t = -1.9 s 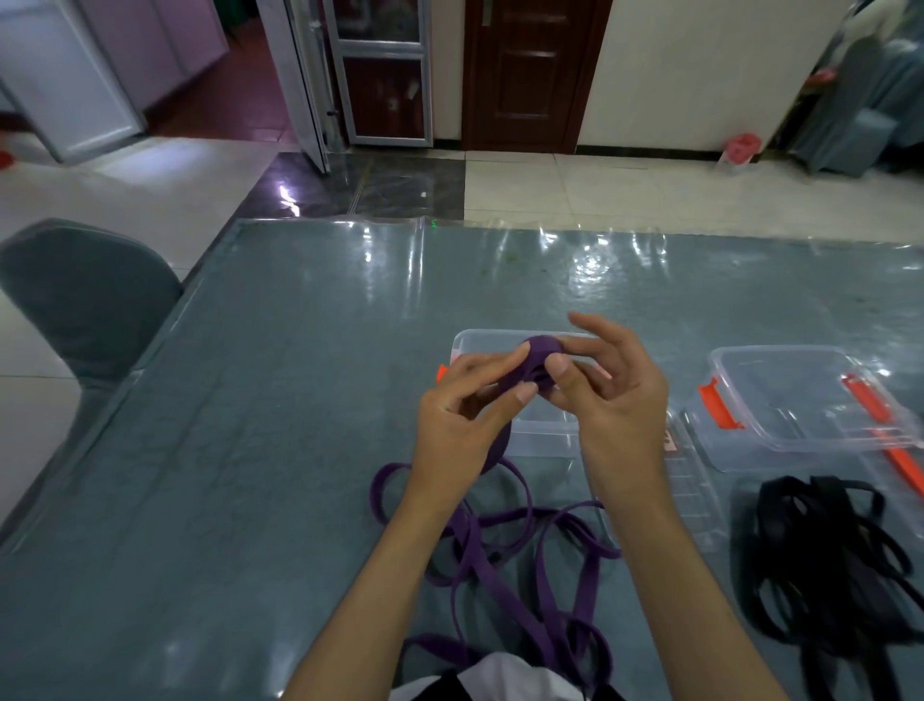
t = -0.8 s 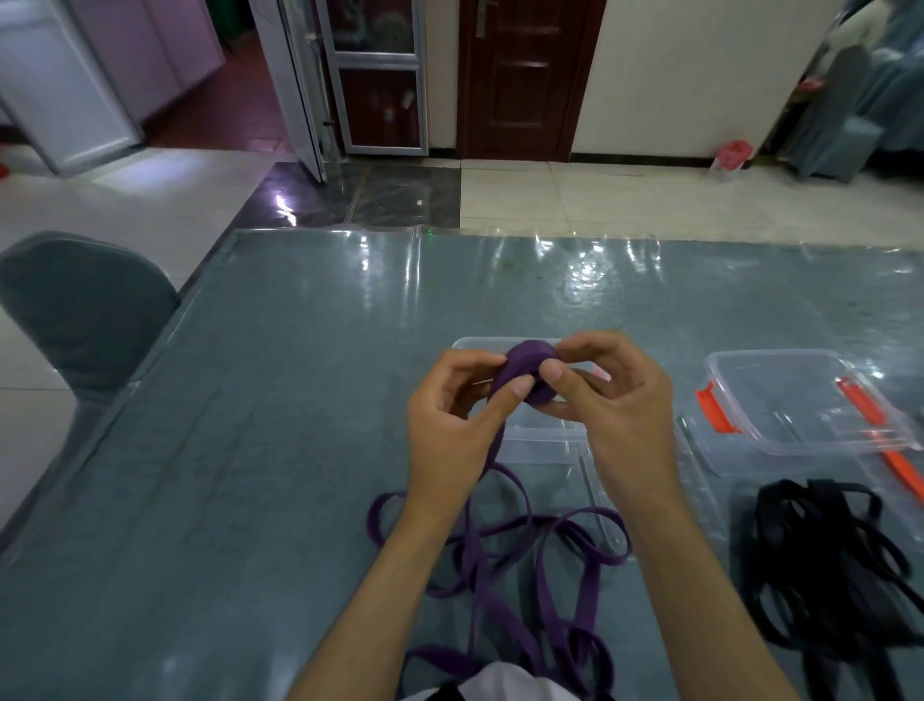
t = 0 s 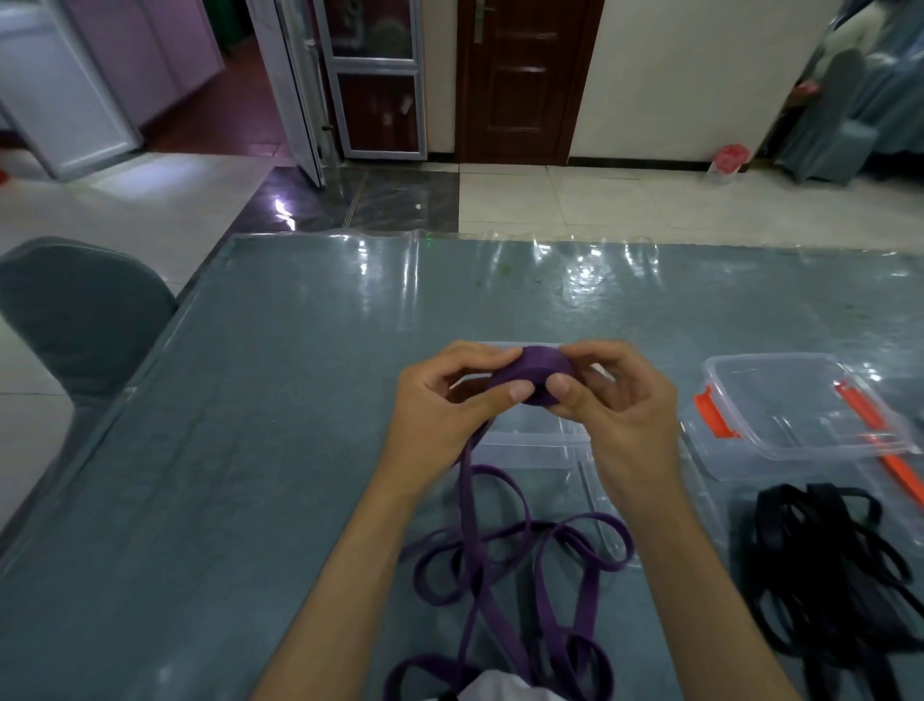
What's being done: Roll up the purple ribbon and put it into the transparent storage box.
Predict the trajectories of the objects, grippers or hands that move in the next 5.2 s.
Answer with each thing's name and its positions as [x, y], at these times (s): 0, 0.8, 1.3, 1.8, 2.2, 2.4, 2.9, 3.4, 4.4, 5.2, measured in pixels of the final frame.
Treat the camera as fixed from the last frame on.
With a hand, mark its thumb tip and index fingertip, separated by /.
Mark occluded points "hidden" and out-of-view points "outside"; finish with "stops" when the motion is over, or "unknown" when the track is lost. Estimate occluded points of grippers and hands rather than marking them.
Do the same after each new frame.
purple ribbon: [536, 374] [523, 359] [522, 353] [527, 293] [509, 172] [495, 87] [521, 116] [556, 286] [557, 282] [539, 320]
left hand: [526, 386]/[519, 350] [513, 362]/[499, 331] [525, 356]/[500, 306] [513, 308]/[500, 271] [493, 184]/[478, 140] [473, 30]/outside [487, 80]/[444, 21] [528, 282]/[516, 242] [528, 287]/[517, 237] [518, 297]/[509, 261]
right hand: [549, 374]/[566, 352] [538, 354]/[554, 343] [544, 351]/[566, 337] [552, 290]/[570, 262] [561, 142]/[578, 120] [541, 55]/[571, 54] [565, 104]/[598, 74] [580, 288]/[608, 261] [595, 264]/[608, 250] [561, 296]/[598, 286]

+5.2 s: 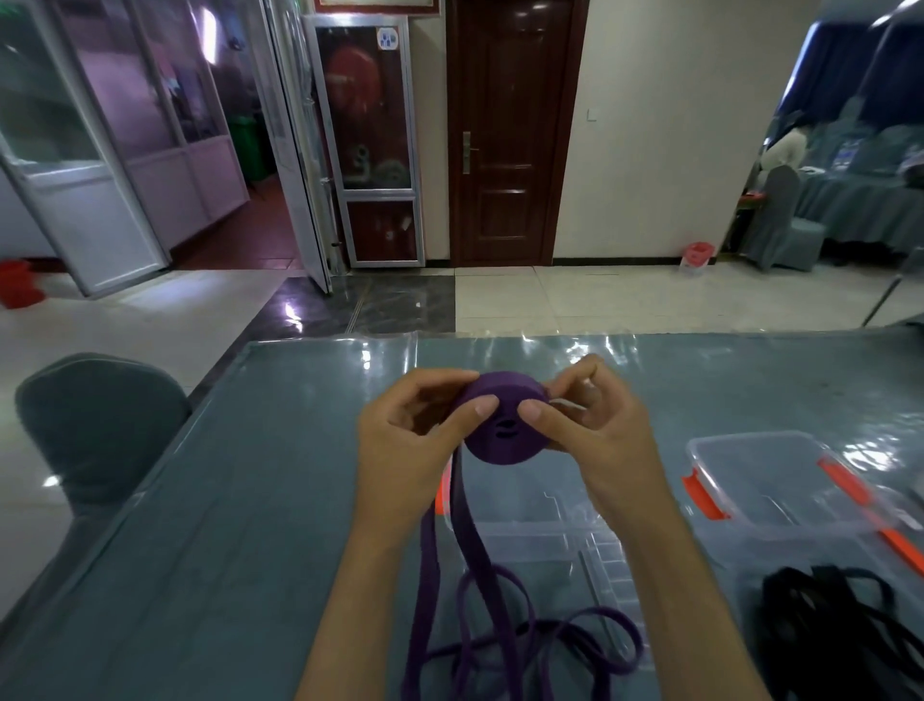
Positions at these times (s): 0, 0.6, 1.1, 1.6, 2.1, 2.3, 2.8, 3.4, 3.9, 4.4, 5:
purple ribbon: [505, 418] [500, 423] [518, 413] [514, 405] [512, 410] [508, 404] [519, 404] [509, 410] [500, 431] [504, 430] [510, 434]
left hand: [488, 400]/[480, 373] [483, 404]/[465, 363] [505, 417]/[485, 368] [486, 408]/[482, 362] [485, 393]/[475, 362] [478, 405]/[471, 359] [484, 400]/[477, 363] [473, 399]/[473, 365] [470, 412]/[463, 382] [473, 417]/[474, 378] [484, 422]/[479, 388]
right hand: [520, 398]/[549, 389] [515, 417]/[549, 401] [534, 405]/[556, 370] [536, 400]/[554, 380] [534, 391]/[556, 363] [533, 394]/[558, 378] [539, 392]/[557, 354] [529, 400]/[545, 368] [520, 407]/[534, 375] [522, 415]/[542, 388] [523, 425]/[528, 374]

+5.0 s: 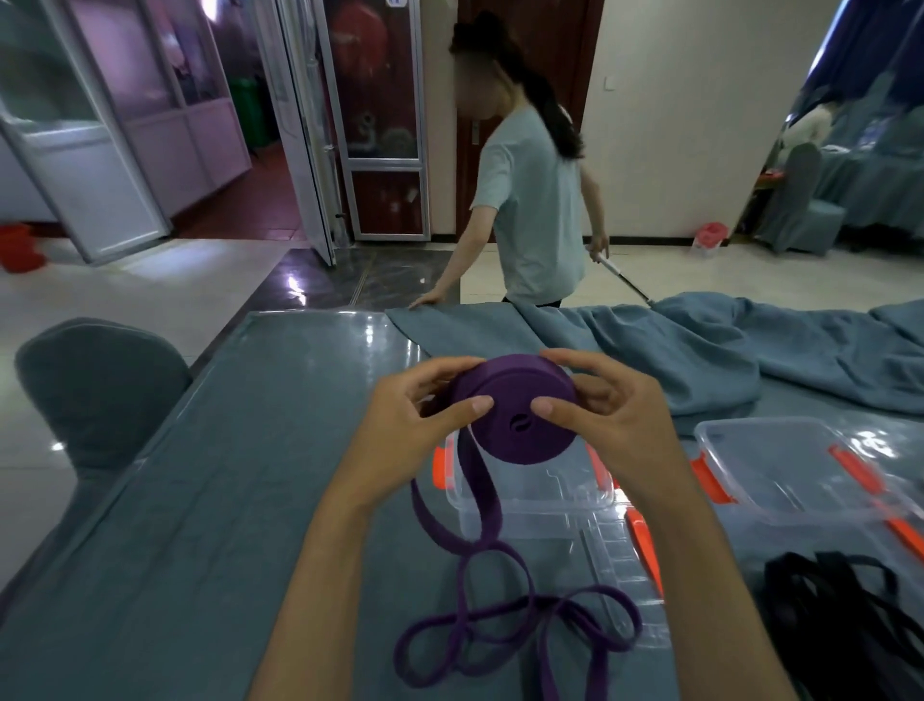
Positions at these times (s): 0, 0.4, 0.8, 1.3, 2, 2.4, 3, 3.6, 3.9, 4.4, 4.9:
purple ribbon: [520, 411] [513, 432] [541, 398] [541, 403] [515, 428] [501, 430] [507, 425] [501, 444] [510, 437] [540, 428] [526, 465]
left hand: [492, 397]/[488, 361] [489, 404]/[489, 382] [450, 445]/[440, 427] [387, 358]/[410, 384] [490, 420]/[488, 387] [476, 413]/[462, 386] [471, 412]/[470, 379] [472, 398]/[460, 391] [469, 402]/[473, 382] [506, 434]/[492, 407] [503, 467]/[495, 451]
right hand: [534, 401]/[541, 347] [526, 417]/[522, 360] [570, 384]/[580, 332] [563, 397]/[574, 355] [529, 413]/[532, 365] [533, 399]/[531, 359] [522, 411]/[540, 373] [520, 421]/[530, 380] [527, 418]/[553, 400] [558, 415]/[579, 407] [560, 464]/[551, 460]

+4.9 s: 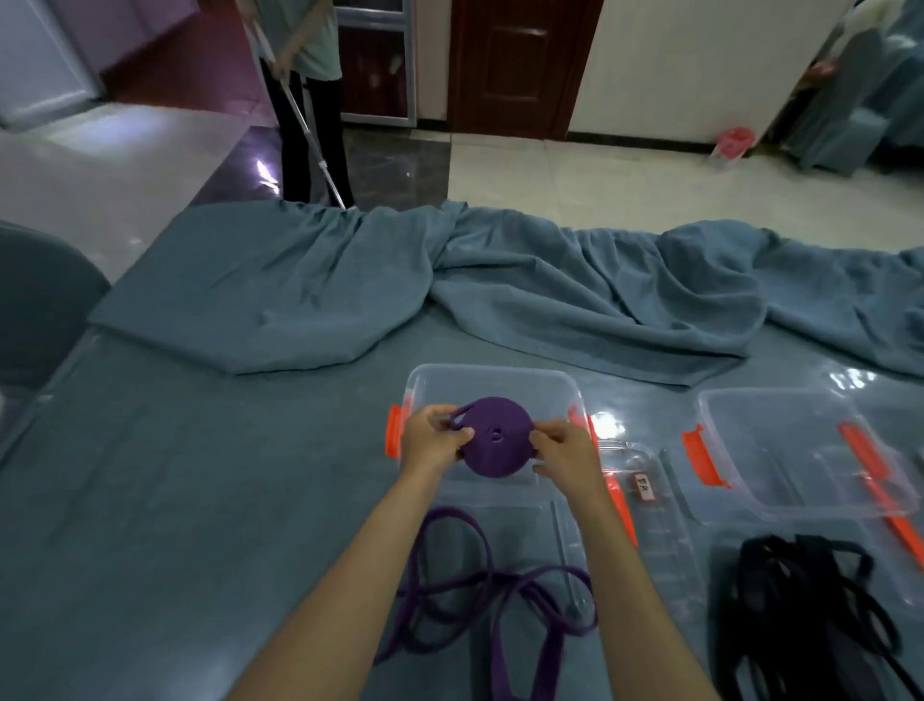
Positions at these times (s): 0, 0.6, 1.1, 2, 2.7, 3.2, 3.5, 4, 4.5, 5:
purple ribbon: [495, 437] [482, 447] [481, 459] stops
purple ribbon: [495, 594] [495, 594] [495, 594] [464, 654] [444, 626] [455, 616] [472, 591] [472, 604] [464, 598] [461, 602]
left hand: [469, 436]/[460, 418] [461, 446]/[459, 437] [448, 462]/[461, 458] [346, 550]/[357, 538] [348, 457]/[340, 407] [415, 420]/[419, 377] [465, 407]/[448, 355] [503, 465]/[489, 397] [497, 468]/[483, 405] [490, 470]/[477, 440]
right hand: [535, 439]/[526, 433] [514, 449]/[508, 458] [545, 475]/[532, 465] [512, 564]/[499, 542] [412, 541]/[418, 522] [455, 463]/[467, 439] [485, 377]/[481, 357] [503, 403]/[521, 395] [513, 402]/[518, 400] [506, 407]/[523, 404]

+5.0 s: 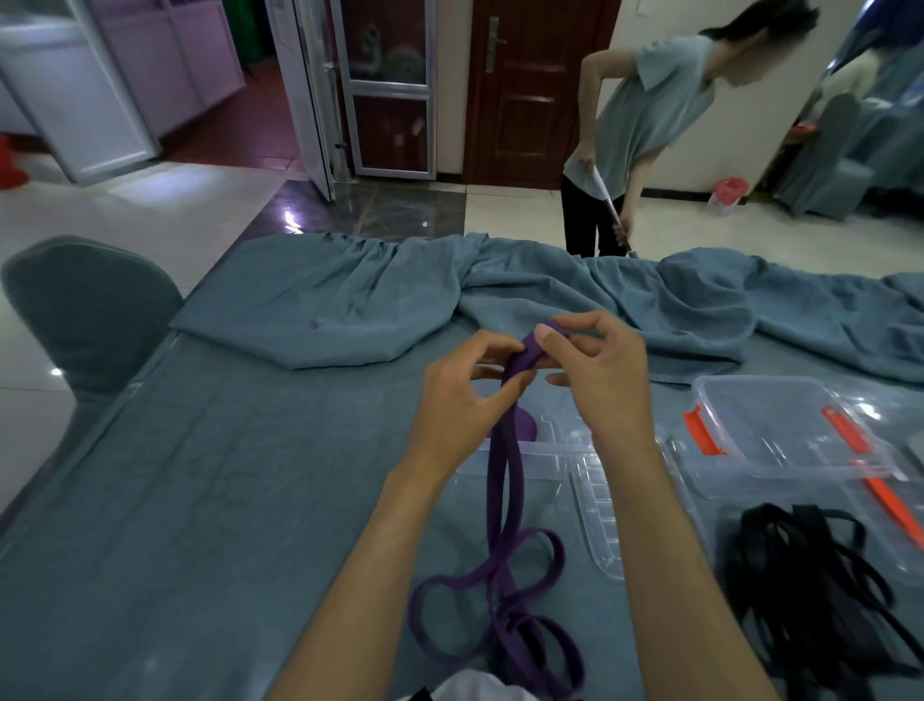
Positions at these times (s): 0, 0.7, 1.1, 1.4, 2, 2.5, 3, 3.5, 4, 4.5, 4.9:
purple ribbon: [507, 491] [499, 494] [497, 486] [496, 475] [513, 354] [508, 344] [513, 339] [516, 352] [527, 344] [510, 352] [515, 353]
left hand: [532, 367]/[524, 341] [528, 369]/[519, 337] [516, 360]/[520, 332] [511, 347]/[505, 317] [508, 346]/[502, 323] [494, 339]/[487, 324] [499, 344]/[491, 326] [509, 353]/[502, 326] [512, 352]/[510, 322] [502, 344]/[495, 319] [500, 347]/[493, 324]
right hand: [542, 327]/[554, 327] [541, 333]/[518, 357] [523, 348]/[522, 327] [525, 353]/[531, 351] [524, 355]/[538, 351] [518, 341]/[531, 326] [524, 346]/[535, 332] [526, 348]/[545, 345] [538, 342]/[549, 330] [524, 352]/[545, 350] [526, 349]/[545, 339]

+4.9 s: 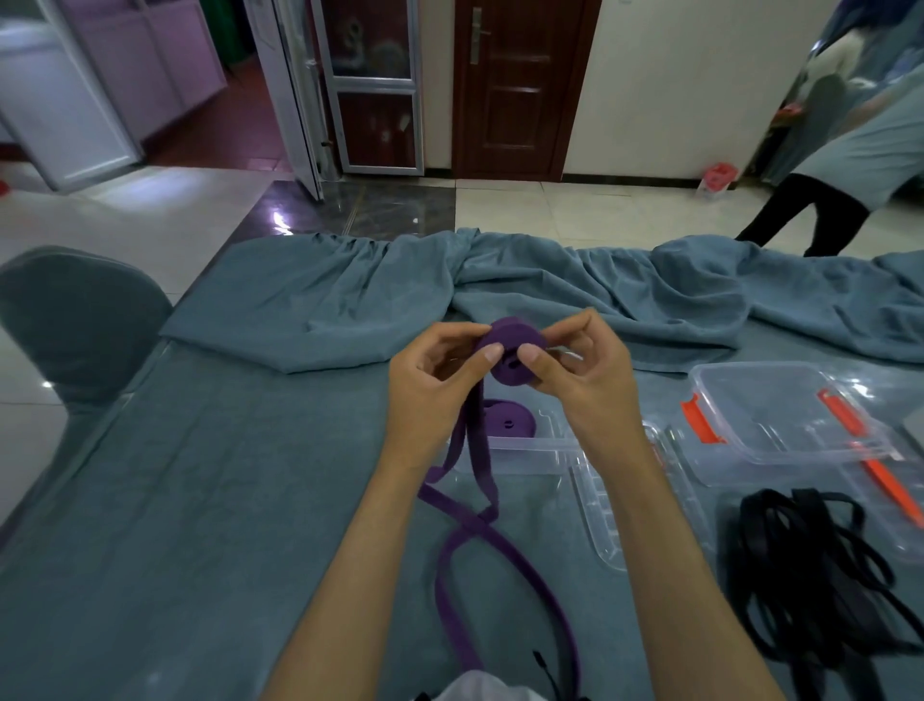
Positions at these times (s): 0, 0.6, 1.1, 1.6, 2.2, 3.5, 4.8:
left hand: [495, 346]/[487, 323] [494, 351]/[487, 320] [488, 346]/[477, 328] [498, 348]/[489, 315] [487, 345]/[481, 325] [479, 343]/[469, 320] [478, 329]/[476, 301]
right hand: [521, 347]/[541, 336] [518, 350]/[538, 344] [519, 348]/[535, 327] [528, 349]/[539, 323] [529, 342]/[541, 323] [517, 355]/[538, 330] [526, 331]/[556, 325]

